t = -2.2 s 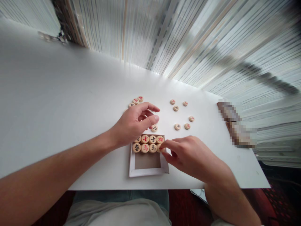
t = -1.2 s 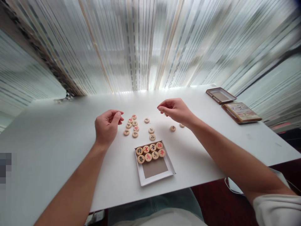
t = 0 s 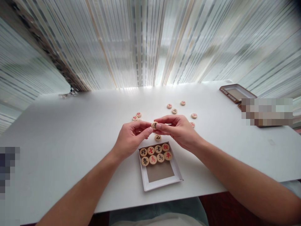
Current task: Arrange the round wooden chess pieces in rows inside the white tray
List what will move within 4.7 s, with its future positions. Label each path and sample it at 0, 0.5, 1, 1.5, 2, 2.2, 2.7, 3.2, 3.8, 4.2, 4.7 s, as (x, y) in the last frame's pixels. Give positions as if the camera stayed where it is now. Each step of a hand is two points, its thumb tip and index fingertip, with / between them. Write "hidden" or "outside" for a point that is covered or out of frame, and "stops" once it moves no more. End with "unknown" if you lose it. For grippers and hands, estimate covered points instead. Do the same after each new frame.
round wooden chess piece with black chariot character: (154, 126) (154, 130) (156, 130) (156, 126) (156, 128) stops
left hand: (157, 130)/(155, 128) (157, 127)/(157, 133) (159, 131)/(159, 132) (161, 133)/(156, 124) (159, 134)/(157, 124) (156, 135)/(162, 127) (158, 136)/(159, 125) (160, 138)/(158, 124) (158, 138)/(163, 128) stops
right hand: (154, 126)/(153, 123) (155, 132)/(154, 127) (155, 131)/(154, 128) (157, 125)/(153, 123) (154, 136)/(151, 124) (154, 138)/(154, 131) (156, 129)/(156, 134) (156, 130)/(151, 125) (153, 133)/(157, 136) (154, 141)/(159, 135) (155, 135)/(156, 134)

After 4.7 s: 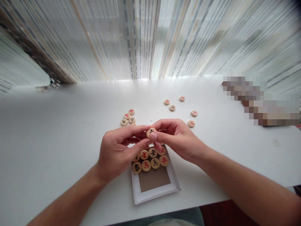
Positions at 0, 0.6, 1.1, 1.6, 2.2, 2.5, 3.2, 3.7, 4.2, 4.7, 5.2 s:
round wooden chess piece with black chariot character: (151, 133) (150, 132) (148, 128) (149, 128) (148, 129) (147, 127) (149, 129) (149, 131) (148, 132) (147, 134) (145, 136)
left hand: (154, 141)/(156, 129) (153, 140)/(154, 128) (146, 135)/(148, 126) (148, 134)/(147, 126) (152, 134)/(150, 124) (148, 130)/(148, 123) (153, 133)/(154, 124) (152, 131)/(157, 125) (152, 130)/(155, 132) (149, 127)/(156, 128) (149, 127)/(153, 128)
right hand: (148, 141)/(149, 138) (147, 139)/(145, 137) (147, 136)/(145, 127) (146, 141)/(147, 127) (147, 140)/(147, 125) (148, 137)/(145, 122) (146, 141)/(145, 127) (148, 132)/(144, 126) (147, 139)/(143, 129) (143, 149)/(142, 135) (144, 143)/(138, 142)

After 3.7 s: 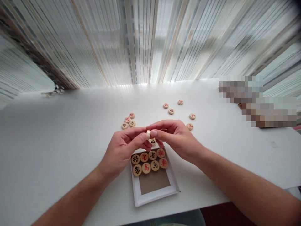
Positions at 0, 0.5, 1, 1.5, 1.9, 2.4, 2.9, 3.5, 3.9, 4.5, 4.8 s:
left hand: (151, 134)/(156, 129) (152, 133)/(154, 135) (148, 130)/(155, 131) (148, 130)/(152, 131) (148, 130)/(154, 132) (151, 135)/(154, 129) (148, 138)/(152, 128) (152, 138)/(153, 129) (156, 145)/(158, 131) (152, 136)/(153, 128) (150, 133)/(153, 129)
right hand: (148, 135)/(144, 129) (146, 142)/(143, 132) (143, 151)/(142, 138) (144, 146)/(138, 145) (144, 145)/(141, 144) (149, 139)/(151, 138) (150, 139)/(147, 137) (146, 141)/(150, 132) (146, 145)/(155, 136) (148, 145)/(150, 130) (143, 144)/(144, 131)

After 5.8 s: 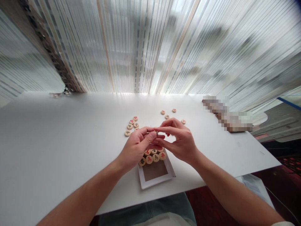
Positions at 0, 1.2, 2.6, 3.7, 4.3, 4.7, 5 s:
round wooden chess piece with black chariot character: (156, 134) (149, 173) (144, 171) stops
round wooden chess piece with black chariot character: hidden (173, 132) (173, 132) (173, 132) (173, 132) (169, 129) (156, 130)
left hand: (161, 132)/(162, 135) (142, 121)/(148, 127) (143, 121)/(148, 127) (129, 117)/(132, 121) (131, 118)/(133, 122) (137, 121)/(139, 125) (155, 130)/(155, 131)
right hand: (155, 138)/(152, 130) (152, 175)/(151, 174) (147, 173)/(148, 177) (183, 106)/(180, 111) (173, 135)/(174, 132) (169, 131)/(170, 131) (154, 135)/(153, 131)

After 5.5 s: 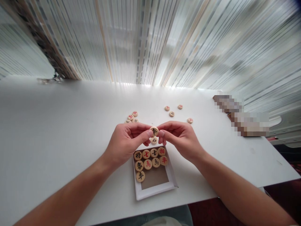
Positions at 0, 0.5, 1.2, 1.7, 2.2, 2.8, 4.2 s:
round wooden chess piece with black chariot character: (154, 131) (157, 133) (159, 135) (158, 134) (161, 137) (158, 134) (159, 134)
left hand: (159, 135)/(158, 130) (157, 137)/(159, 134) (162, 137)/(160, 129) (162, 137)/(160, 127) (158, 143)/(164, 133) (160, 141)/(163, 130) (161, 137)/(161, 131)
right hand: (155, 138)/(155, 132) (155, 139)/(157, 137) (158, 134)/(156, 135) (159, 135)/(153, 129) (152, 148)/(155, 139) (157, 139)/(154, 137) (157, 142)/(153, 136)

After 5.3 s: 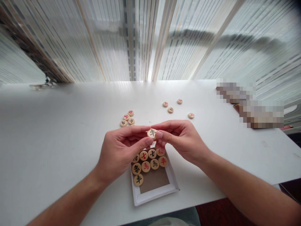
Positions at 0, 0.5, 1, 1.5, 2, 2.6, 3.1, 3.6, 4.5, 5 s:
round wooden chess piece with black chariot character: (152, 133) (152, 133) (157, 137) (154, 137) (151, 134) (150, 133) (150, 137) (151, 147) (141, 181) (138, 182)
left hand: (158, 141)/(153, 129) (153, 134)/(154, 129) (155, 145)/(162, 134) (156, 144)/(158, 132) (156, 139)/(156, 130) (153, 134)/(155, 136) (152, 132)/(154, 141) (143, 124)/(147, 130) stops
right hand: (153, 136)/(148, 130) (152, 136)/(151, 136) (149, 147)/(157, 142) (153, 150)/(156, 142) (152, 142)/(151, 133) (151, 137)/(149, 133) (149, 142)/(147, 138) (147, 151)/(152, 148) (142, 185)/(144, 185) (140, 186)/(138, 186)

